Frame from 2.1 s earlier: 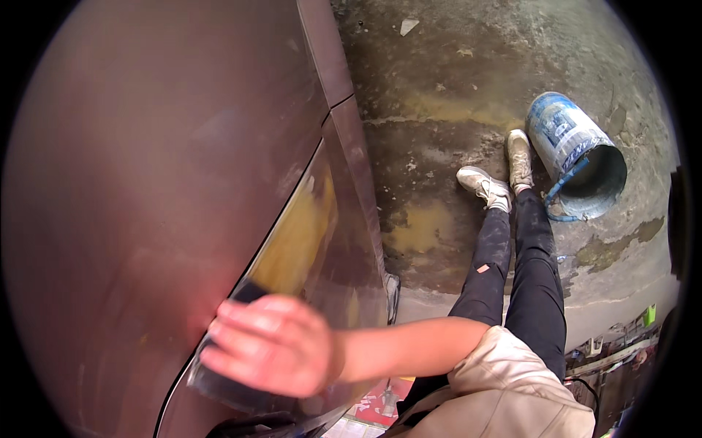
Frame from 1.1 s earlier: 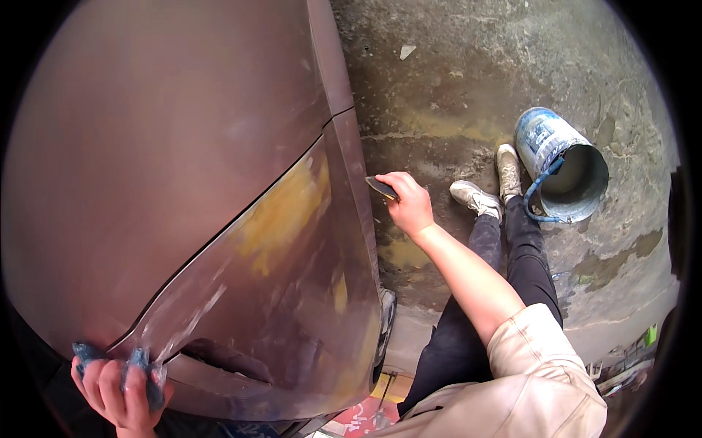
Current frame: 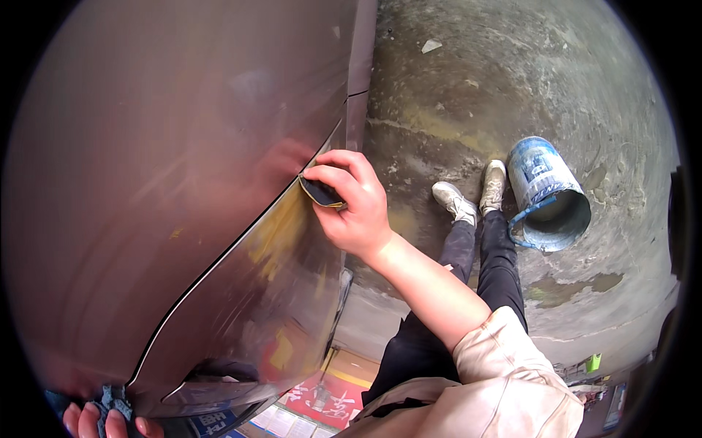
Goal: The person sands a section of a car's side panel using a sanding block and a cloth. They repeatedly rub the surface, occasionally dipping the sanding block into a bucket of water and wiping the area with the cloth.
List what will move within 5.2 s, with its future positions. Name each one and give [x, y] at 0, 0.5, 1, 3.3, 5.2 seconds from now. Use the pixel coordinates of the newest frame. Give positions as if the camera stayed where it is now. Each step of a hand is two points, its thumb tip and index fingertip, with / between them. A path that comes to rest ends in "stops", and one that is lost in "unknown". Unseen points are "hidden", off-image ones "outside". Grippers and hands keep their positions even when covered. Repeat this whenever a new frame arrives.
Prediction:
black sanding block: [322, 193] [326, 196] [321, 202] [313, 198] [332, 169]
right hand: [318, 191]/[311, 172] [319, 187]/[310, 173] [304, 208]/[297, 178] [306, 200]/[303, 184] [334, 161]/[328, 150]

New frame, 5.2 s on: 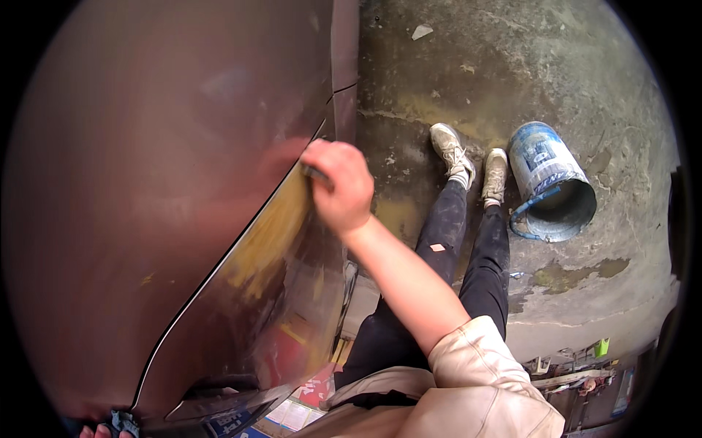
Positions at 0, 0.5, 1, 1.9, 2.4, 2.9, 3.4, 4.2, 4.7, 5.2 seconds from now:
black sanding block: [317, 175] [331, 192] [293, 303] [471, 274] [519, 260] [514, 247] hidden hidden hidden hidden
blue cloth: [116, 423] [112, 419] [109, 416] [162, 322] [288, 134] [506, 150] [559, 201] [538, 186] [606, 224] [489, 174]
right hand: [319, 166]/[311, 156] [337, 180]/[340, 142] [287, 283]/[299, 218] [495, 224]/[485, 206] [526, 247]/[520, 236] [536, 223]/[525, 215] [552, 206]/[547, 200] [528, 196]/[532, 196] [591, 258]/[604, 239] [580, 277]/[584, 267]

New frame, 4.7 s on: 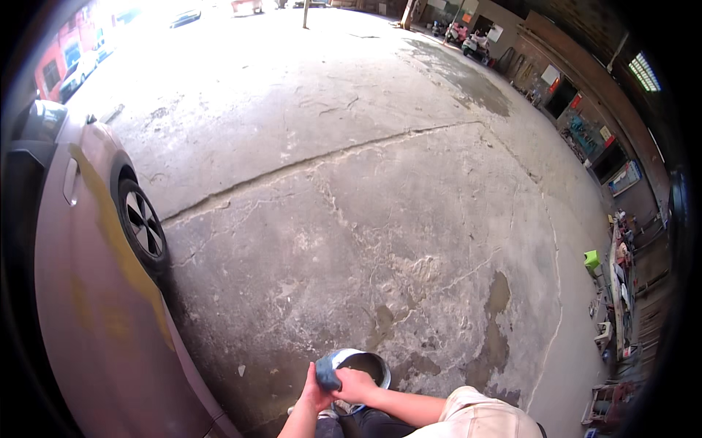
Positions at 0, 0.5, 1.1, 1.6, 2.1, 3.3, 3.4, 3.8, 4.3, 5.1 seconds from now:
black sanding block: hidden hidden [448, 365] hidden hidden [234, 434] outside outside outside outside
blue cloth: [327, 373] [257, 413] [214, 409] [218, 401] [195, 406] hidden outside outside outside outside
left hand: [309, 362]/[337, 366] [238, 401]/[250, 401] [191, 397]/[199, 398] [192, 390]/[201, 388] [167, 394]/[174, 391] unknown
right hand: [332, 390]/[336, 376] [376, 389]/[392, 378] [445, 356]/[448, 348] [443, 368]/[445, 359] [404, 344]/[404, 337] outside/[222, 419] outside/[197, 427] outside outside outside

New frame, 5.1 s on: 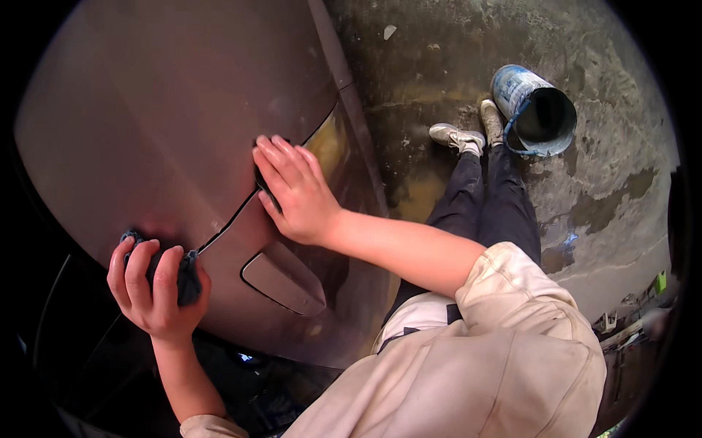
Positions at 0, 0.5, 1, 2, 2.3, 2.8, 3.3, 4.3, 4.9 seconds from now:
black sanding block: [267, 178] [272, 182] [259, 156] [262, 155] [261, 150] [266, 192] [274, 164] [275, 196] [271, 190]
blue cloth: [167, 269] [168, 273] [169, 272] [167, 274] [167, 273] [168, 273] [168, 271] [179, 278] [178, 283]
left hand: [178, 262]/[172, 251] [180, 263]/[171, 263] [179, 260]/[170, 259] [177, 260]/[169, 261] [177, 260]/[169, 261] [178, 259]/[170, 259] [178, 255]/[169, 256] [186, 267]/[180, 268] [185, 265]/[177, 268]
right hand: [264, 194]/[258, 150] [272, 205]/[264, 161] [259, 184]/[256, 134] [257, 182]/[255, 131] [253, 169]/[257, 117] [260, 214]/[257, 165] [264, 182]/[273, 139] [267, 213]/[270, 168] [265, 206]/[267, 158]

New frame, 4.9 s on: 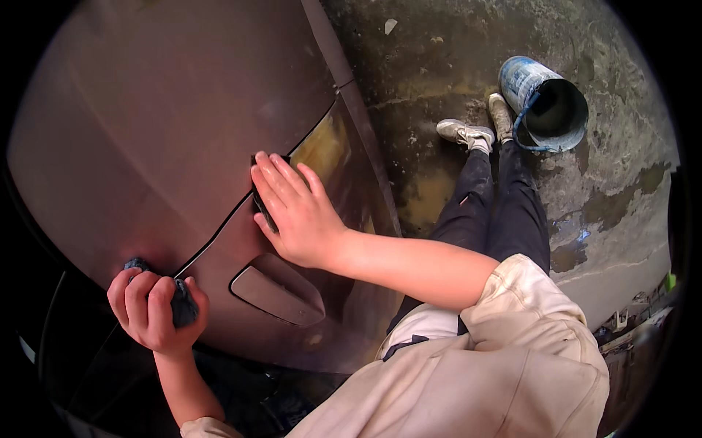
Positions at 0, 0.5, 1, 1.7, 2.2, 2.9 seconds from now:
black sanding block: [263, 197] [375, 114] [305, 165] [289, 174] [275, 164] [446, 155]
blue cloth: [169, 296] [170, 289] [166, 290] [159, 304] [155, 305] [169, 290]
left hand: [176, 277]/[167, 282] [178, 274]/[169, 278] [176, 275]/[165, 278] [171, 297]/[151, 299] [168, 301]/[150, 303] [174, 283]/[163, 284]
right hand: [258, 214]/[258, 164] [363, 108]/[360, 95] [294, 158]/[286, 147] [282, 193]/[265, 166] [277, 193]/[253, 161] [438, 158]/[439, 142]

